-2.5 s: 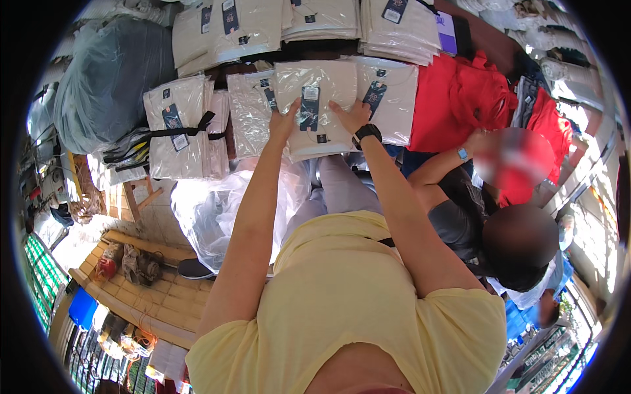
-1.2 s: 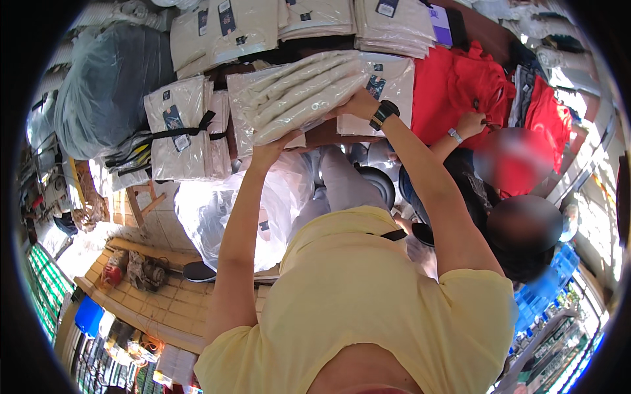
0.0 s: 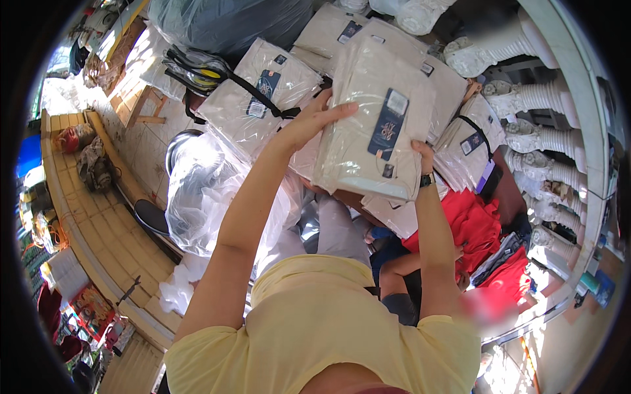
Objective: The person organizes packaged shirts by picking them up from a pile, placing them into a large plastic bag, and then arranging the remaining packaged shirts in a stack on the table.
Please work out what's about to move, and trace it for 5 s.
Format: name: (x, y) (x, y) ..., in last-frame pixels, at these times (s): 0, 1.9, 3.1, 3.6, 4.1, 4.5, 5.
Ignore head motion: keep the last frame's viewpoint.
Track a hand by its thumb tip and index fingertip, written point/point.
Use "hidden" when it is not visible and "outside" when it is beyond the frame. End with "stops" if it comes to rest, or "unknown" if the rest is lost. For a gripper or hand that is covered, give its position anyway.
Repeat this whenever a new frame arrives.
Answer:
stack of packaged cream shirts: (377, 120) (251, 215) (249, 209) stops
packaged cream shirt: hidden hidden (267, 206) (236, 242) (304, 238) (342, 223) (337, 224)
large clear plastic bag: (222, 197) (243, 219) (238, 212) (223, 210) stops
left hand: (354, 105)/(347, 92) (287, 264)/(284, 261) (278, 259)/(265, 247) (201, 261)/(218, 251) (275, 238)/(276, 217) (312, 223)/(314, 204) (309, 218)/(310, 201)
right hand: (413, 143)/(399, 137) (276, 203)/(276, 199) (263, 212)/(270, 207) (242, 248)/(246, 240) (322, 261)/(327, 235) (356, 242)/(362, 224) (349, 236)/(355, 218)

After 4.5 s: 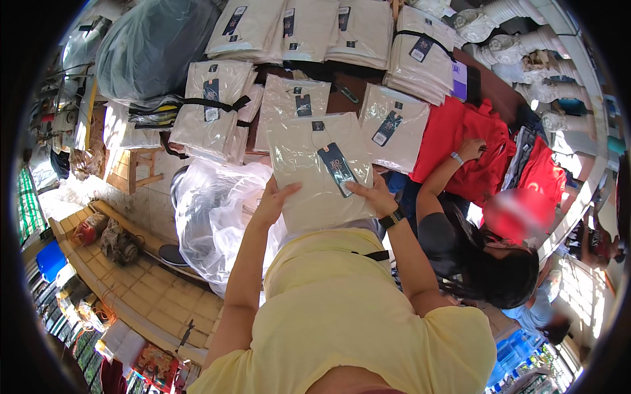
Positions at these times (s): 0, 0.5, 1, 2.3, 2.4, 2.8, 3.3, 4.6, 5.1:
packaged cream shirt: (321, 169) (321, 175) (329, 171) (396, 126) (400, 127) (402, 125) (388, 130) stops
packaged cream shirt: hidden hidden hidden hidden hidden hidden hidden (278, 189) (251, 214)
left hand: (299, 185)/(296, 169) (296, 183)/(294, 170) (307, 177)/(303, 163) (368, 145)/(350, 127) (371, 152)/(353, 144) (379, 155)/(364, 145) (359, 180)/(350, 169) (296, 256)/(287, 249) (287, 256)/(270, 249)
right hand: (349, 186)/(350, 168) (343, 184)/(345, 168) (348, 185)/(354, 169) (408, 143)/(426, 142) (409, 144)/(426, 144) (408, 142)/(426, 138) (369, 167)/(384, 148) (275, 212)/(274, 209) (250, 213)/(249, 213)

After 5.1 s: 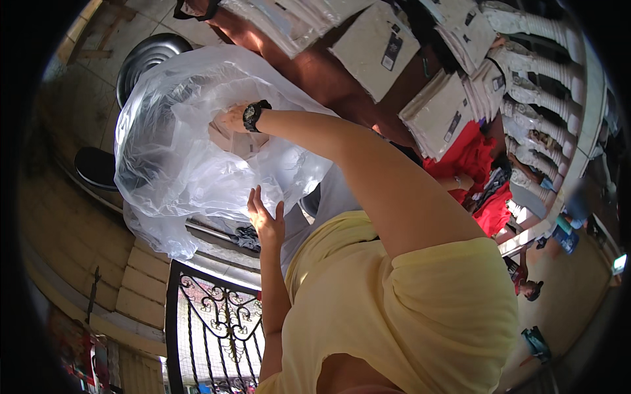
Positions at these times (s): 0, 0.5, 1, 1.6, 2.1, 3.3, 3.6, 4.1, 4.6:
packaged cream shirt: (235, 130) (340, 181) (429, 146) (455, 130) (438, 114) (466, 118) (466, 118) hidden hidden
packaged cream shirt: (376, 49) (376, 49) (376, 49) (376, 49) (358, 45) (485, 56) (491, 55) stops
stack of packaged cream shirts: (436, 116) (436, 116) (436, 116) (436, 116) (436, 116) (436, 116) (440, 113) (431, 117) (405, 115)
left hand: (280, 203)/(259, 188) (202, 200)/(203, 176) (392, 113)/(379, 113) (454, 116)/(448, 99) (328, 64)/(297, 66) (465, 89)/(437, 72) (433, 104)/(406, 85) (432, 115)/(421, 104) (407, 117)/(396, 99)
right hand: (232, 128)/(229, 128) (332, 194)/(329, 190) (405, 211)/(424, 199) (460, 137)/(460, 140) (443, 119)/(457, 134) (487, 62)/(501, 65) (458, 111)/(463, 128) (437, 123)/(436, 127) (416, 123)/(406, 119)

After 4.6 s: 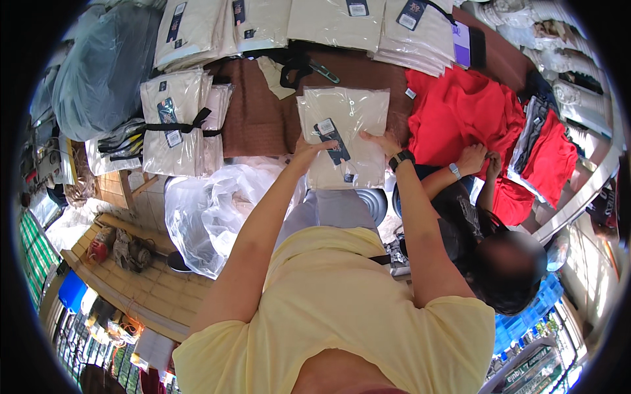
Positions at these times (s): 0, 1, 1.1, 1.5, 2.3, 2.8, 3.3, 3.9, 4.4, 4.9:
stack of packaged cream shirts: (345, 136) (343, 109) (341, 110) (318, 133) (319, 143) (293, 136) (326, 127) (329, 125) (322, 127) (320, 119)
left hand: (336, 145)/(325, 129) (322, 150)/(304, 108) (320, 149)/(303, 112) (317, 155)/(301, 140) (316, 181)/(272, 141) (299, 166)/(280, 151) (310, 147)/(306, 137) (294, 153)/(277, 162) (296, 118)/(282, 114) (288, 144)/(272, 118)
right hand: (362, 135)/(365, 127) (361, 143)/(360, 123) (358, 140)/(359, 120) (336, 131)/(332, 105) (315, 108)/(305, 119) (318, 128)/(318, 108) (307, 123)/(318, 90) (357, 131)/(373, 122) (352, 124)/(353, 122) (350, 144)/(357, 121)

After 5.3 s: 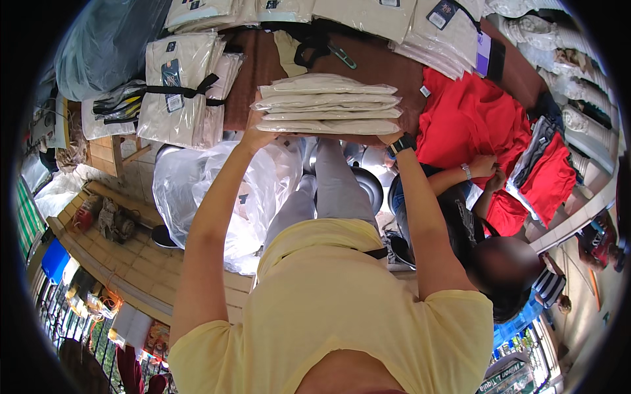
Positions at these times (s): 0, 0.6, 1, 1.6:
stack of packaged cream shirts: (327, 104) (312, 116) (311, 115) (313, 108)
left hand: (292, 123)/(280, 98) (282, 105)/(269, 93) (309, 149)/(301, 147) (312, 134)/(300, 128)
right hand: (360, 128)/(367, 107) (342, 121)/(341, 114) (338, 126)/(340, 113) (338, 57)/(331, 51)

